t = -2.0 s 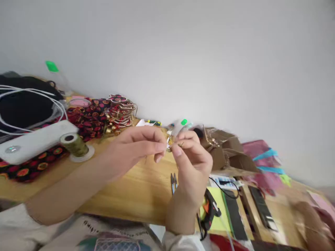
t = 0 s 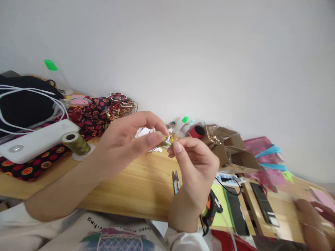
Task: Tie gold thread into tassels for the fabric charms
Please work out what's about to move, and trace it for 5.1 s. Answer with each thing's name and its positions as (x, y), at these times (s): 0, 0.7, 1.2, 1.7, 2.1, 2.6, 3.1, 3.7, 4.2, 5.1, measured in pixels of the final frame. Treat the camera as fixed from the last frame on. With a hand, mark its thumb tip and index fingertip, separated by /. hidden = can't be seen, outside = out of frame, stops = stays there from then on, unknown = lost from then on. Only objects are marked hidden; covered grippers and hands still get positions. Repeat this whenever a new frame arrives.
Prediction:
gold thread tassel: (162, 146) (167, 148) (158, 154) (159, 166) (171, 161) (172, 161) (171, 156) (155, 166) (154, 163) (165, 150)
left hand: (168, 134)/(170, 139) (164, 144)/(171, 145) (143, 134)/(146, 134) (135, 171)/(140, 169) (167, 162)/(169, 164) (169, 161)/(173, 162) (167, 157)/(172, 162) (165, 163)/(162, 171) (165, 160)/(165, 165) (170, 157)/(172, 155)
right hand: (174, 145)/(173, 147) (170, 148)/(170, 150) (172, 150)/(171, 154) (180, 160)/(176, 161) (182, 160)/(176, 160) (182, 158)/(174, 161) (176, 155)/(173, 157) (169, 155)/(170, 158) (167, 148)/(167, 151) (167, 147)/(164, 148)

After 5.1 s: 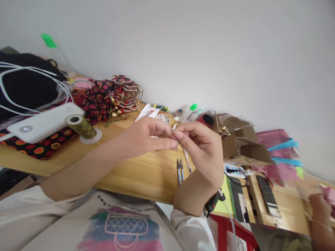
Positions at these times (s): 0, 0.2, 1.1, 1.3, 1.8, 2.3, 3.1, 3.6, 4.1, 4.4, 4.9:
gold thread tassel: (173, 137) (174, 135) (166, 130) (166, 129) (168, 125) (163, 127) (150, 145) (154, 137) (157, 134) (158, 150) (156, 141)
left hand: (178, 145)/(180, 143) (178, 144)/(179, 141) (174, 124)/(177, 121) (172, 123)/(177, 121) (169, 123)/(174, 125) (168, 120)/(171, 120) (160, 141)/(162, 144) (153, 136)/(158, 139) (150, 131)/(153, 137) (153, 144)/(154, 151) (150, 136)/(152, 143)
right hand: (176, 133)/(173, 134) (175, 133)/(173, 135) (171, 132)/(175, 131) (170, 132)/(171, 128) (176, 129)/(171, 128) (179, 132)/(176, 134) (178, 127)/(180, 132) (172, 136)/(174, 144) (163, 154)/(163, 159) (167, 139)/(168, 145) (153, 159)/(153, 160)

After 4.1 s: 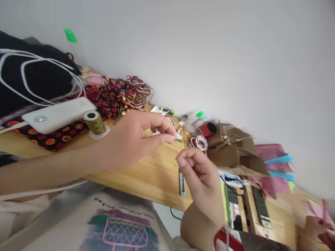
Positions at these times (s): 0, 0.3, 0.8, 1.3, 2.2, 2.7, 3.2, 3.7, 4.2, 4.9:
gold thread tassel: (175, 139) (175, 154) (173, 146) (172, 160) (172, 165) (163, 178) (154, 202) (156, 203) (154, 203) (155, 185)
left hand: (171, 136)/(174, 142) (173, 148)/(173, 155) (168, 140)/(169, 146) (169, 154)/(169, 160) (167, 158)/(169, 164) (160, 173)/(158, 177) (151, 209)/(144, 209) (153, 213)/(148, 209) (155, 209)/(156, 195) (160, 191)/(159, 185)
right hand: (179, 158)/(177, 162) (184, 144)/(183, 150) (169, 162)/(169, 163) (181, 148)/(181, 151) (170, 159)/(170, 161) (170, 158)/(171, 163) (160, 176)/(166, 179) (162, 179)/(167, 182) (161, 177)/(167, 180) (173, 166)/(173, 169)

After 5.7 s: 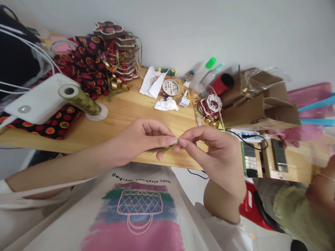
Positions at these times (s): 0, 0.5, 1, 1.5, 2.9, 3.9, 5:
gold thread tassel: (165, 148) (167, 147) (167, 144) (171, 140) (177, 139) (170, 150) (173, 152)
left hand: (177, 143)/(179, 146) (177, 146)/(177, 148) (177, 139)/(170, 143) (178, 139)/(172, 142) (178, 140)/(173, 141) (177, 144)/(175, 146) (182, 149)/(178, 148)
right hand: (179, 140)/(181, 144) (179, 141)/(180, 144) (180, 140)/(181, 145) (184, 132)/(183, 139) (180, 144)/(181, 143) (179, 145)/(181, 150) (183, 146)/(186, 151)

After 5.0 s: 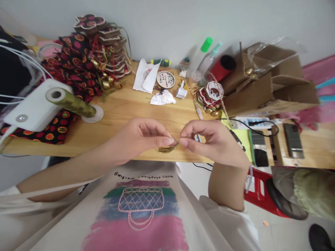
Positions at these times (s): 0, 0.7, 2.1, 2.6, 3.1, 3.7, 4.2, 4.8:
gold thread tassel: (168, 148) (171, 142) (169, 145) (169, 132) (165, 132) (165, 132) stops
left hand: (177, 144)/(172, 143) (177, 137)/(175, 139) (179, 142)/(176, 135) (175, 132)/(172, 123) (174, 129)/(169, 122) (173, 127)/(167, 121) (172, 129)/(168, 124) (173, 131)/(169, 125)
right hand: (178, 141)/(182, 145) (179, 137)/(182, 142) (181, 137)/(188, 145) (172, 138)/(171, 143) (173, 139)/(172, 140) (170, 137)/(170, 139) (178, 134)/(178, 136) (181, 132)/(178, 132)

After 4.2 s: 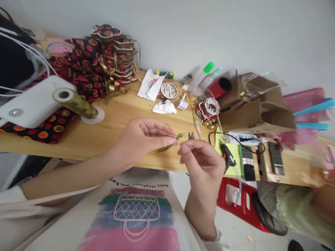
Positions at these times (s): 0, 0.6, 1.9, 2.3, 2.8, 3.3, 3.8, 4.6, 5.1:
gold thread tassel: (171, 144) (170, 146) (170, 153) (171, 153) (169, 151) (170, 151) (172, 148) stops
left hand: (176, 140)/(173, 135) (177, 143)/(174, 137) (177, 151)/(182, 147) (178, 149)/(183, 143) (175, 147)/(179, 139) (176, 146)/(177, 140) (176, 143)/(177, 139) (176, 140)/(177, 137) (175, 141)/(176, 135)

